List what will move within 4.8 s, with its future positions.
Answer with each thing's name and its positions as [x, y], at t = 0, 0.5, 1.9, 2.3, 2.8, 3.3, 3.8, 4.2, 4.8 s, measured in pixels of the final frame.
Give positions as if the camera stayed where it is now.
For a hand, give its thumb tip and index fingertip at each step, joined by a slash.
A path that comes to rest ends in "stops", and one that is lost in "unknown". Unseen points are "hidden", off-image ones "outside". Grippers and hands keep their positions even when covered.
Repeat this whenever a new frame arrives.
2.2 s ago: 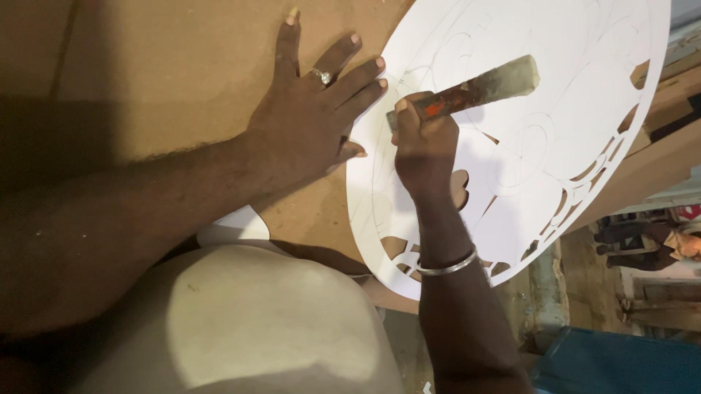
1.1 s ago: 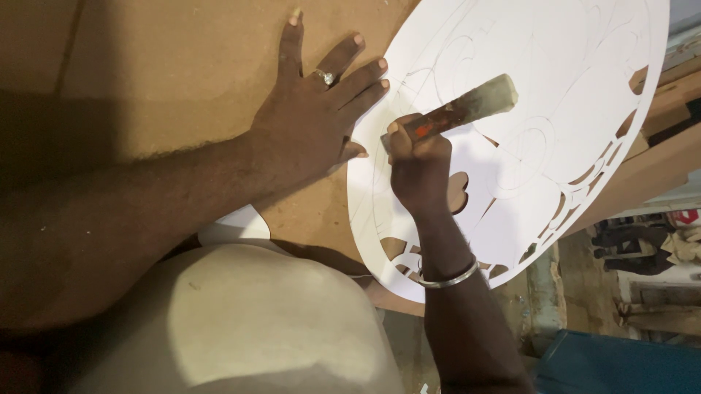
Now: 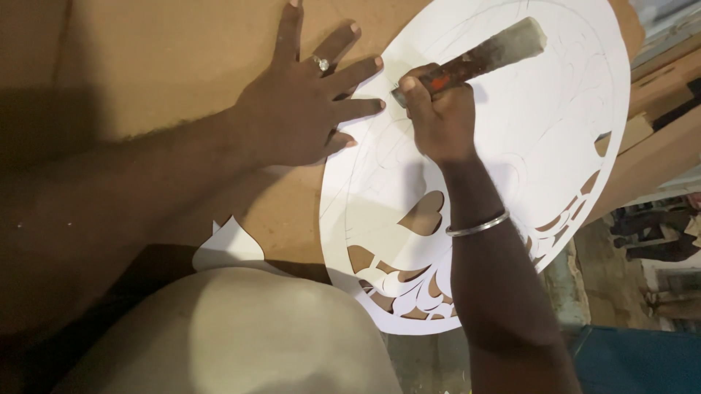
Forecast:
flat metal cutting knife with red mark: [471, 63] [453, 54] [461, 44] [464, 52] [461, 54] [458, 58] [451, 60] [445, 63] [427, 57]
left hand: [352, 145]/[378, 108] [350, 144]/[377, 103] [351, 140]/[378, 95] [351, 139]/[378, 95] [351, 139]/[377, 96] [351, 137]/[378, 94] [349, 136]/[376, 93] [351, 135]/[377, 92] [353, 129]/[379, 86]
right hand: [407, 78]/[403, 90] [397, 76]/[398, 85] [400, 73]/[402, 95] [401, 73]/[400, 102] [401, 77]/[399, 103] [401, 84]/[401, 97] [398, 90]/[399, 101] [400, 95]/[401, 100] [398, 96]/[403, 96]

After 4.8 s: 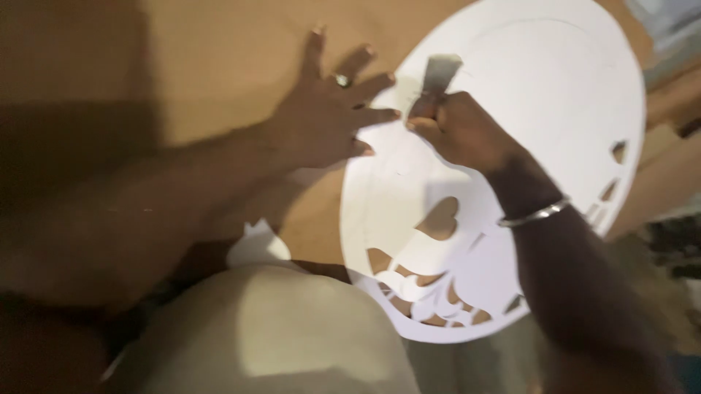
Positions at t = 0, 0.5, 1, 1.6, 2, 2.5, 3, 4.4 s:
flat metal cutting knife with red mark: [434, 88] [464, 100] [471, 98] [469, 86] [466, 86] [442, 79] [430, 79] [465, 131]
left hand: [369, 156]/[391, 116] [365, 155]/[392, 114] [365, 158]/[392, 117] [362, 155]/[387, 112] [363, 156]/[388, 114] [363, 156]/[388, 114] [363, 154]/[389, 112] [372, 165]/[374, 154]
right hand: [409, 124]/[414, 123] [415, 127]/[411, 125] [416, 106]/[412, 110] [414, 98]/[410, 104] [414, 98]/[408, 107] [407, 115]/[408, 120] [402, 121]/[405, 121] [405, 147]/[399, 144]

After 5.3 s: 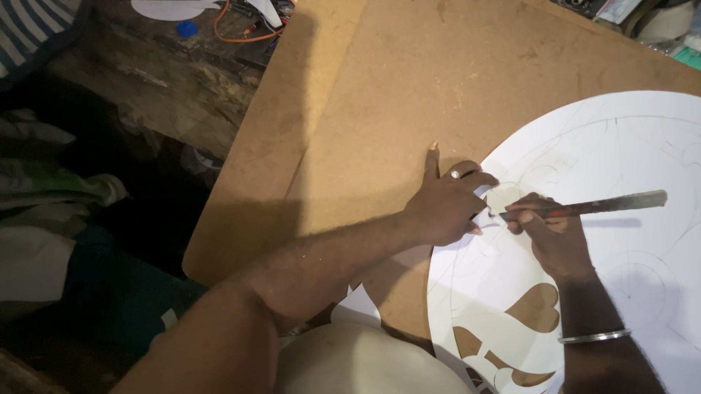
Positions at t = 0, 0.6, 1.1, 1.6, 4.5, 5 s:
large round white paper stencil: [630, 289] [630, 289] [630, 289] [630, 289] hidden [645, 159]
small white paper cutout scrap: [483, 218] [481, 218] [465, 224] hidden hidden hidden
left hand: [475, 238]/[475, 222] [474, 235]/[471, 223] [464, 255]/[459, 243] [435, 283]/[463, 243] [448, 276]/[460, 227] [447, 279]/[453, 230]

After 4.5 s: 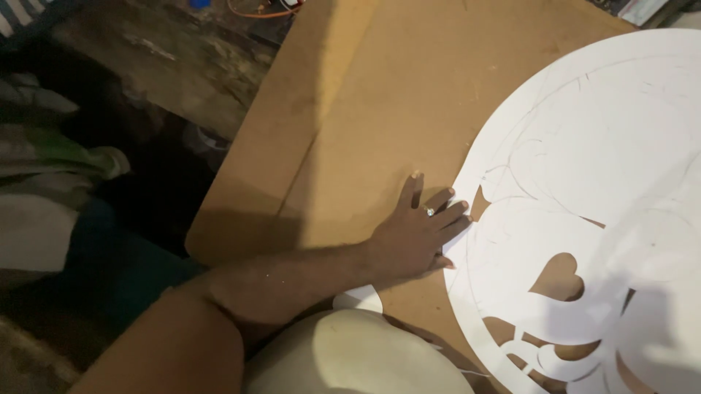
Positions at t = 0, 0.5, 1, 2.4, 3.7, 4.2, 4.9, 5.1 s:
flat metal cutting knife with red mark: hidden hidden hidden [567, 215] [564, 182] [558, 187] [550, 196] [547, 197]
large round white paper stencil: hidden [663, 160] [626, 82] [649, 254] stops
left hand: [450, 270]/[465, 221] [449, 272]/[458, 224] [453, 274]/[468, 225] [470, 233]/[485, 184] [468, 237]/[482, 181] stops

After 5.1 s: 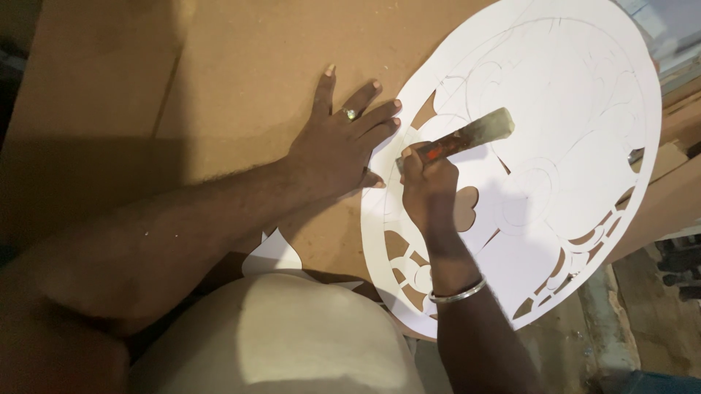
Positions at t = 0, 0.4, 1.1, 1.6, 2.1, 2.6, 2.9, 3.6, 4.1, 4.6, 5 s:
flat metal cutting knife with red mark: [456, 141] [452, 147] [468, 142] [472, 137] [463, 126] [448, 146] [446, 159] [479, 182] [487, 158] [481, 147] [478, 145]
large round white paper stencil: [528, 193] [528, 193] [528, 193] [528, 193] [528, 193] [528, 193] [528, 193] [545, 181] [549, 144] [558, 147] [558, 147]
left hand: [378, 186]/[392, 120] [377, 187]/[390, 120] [376, 185]/[391, 119] [378, 187]/[392, 122] [378, 186]/[395, 119] [380, 187]/[395, 121] [380, 187]/[394, 120] [391, 194]/[398, 129] [392, 205]/[399, 152] [396, 206]/[406, 151] [397, 208]/[405, 150]
right hand: [412, 152]/[404, 163] [410, 159]/[401, 166] [418, 140]/[412, 145] [420, 130]/[414, 138] [415, 134]/[410, 143] [404, 160]/[400, 166] [402, 165]/[399, 170] [441, 155]/[443, 149] [437, 150]/[436, 147] [432, 141]/[425, 146] [431, 140]/[425, 146]

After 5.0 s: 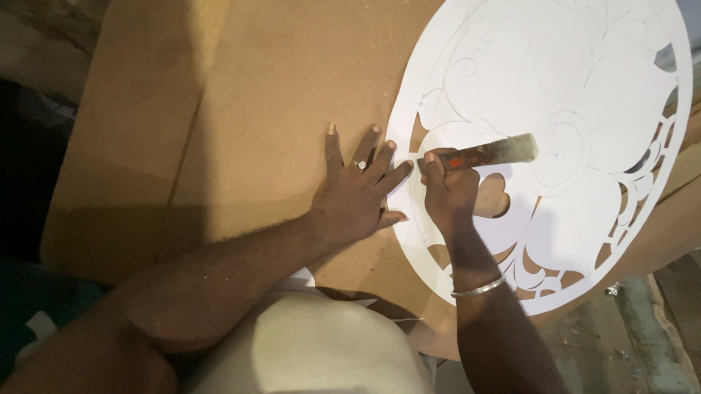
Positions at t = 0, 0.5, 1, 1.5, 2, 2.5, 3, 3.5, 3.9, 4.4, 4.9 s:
flat metal cutting knife with red mark: [478, 156] [473, 144] [469, 144] [468, 149] [470, 156] [471, 161] [470, 169] [470, 179] [467, 183] [476, 189] [471, 154]
right hand: [431, 154]/[426, 160] [427, 153]/[423, 165] [422, 157]/[421, 165] [423, 162]/[422, 168] [424, 167]/[422, 174] [425, 171]/[422, 178] [425, 176]/[420, 182] [424, 183]/[417, 192] [422, 187]/[412, 194] [426, 183]/[418, 189] [425, 157]/[418, 161]

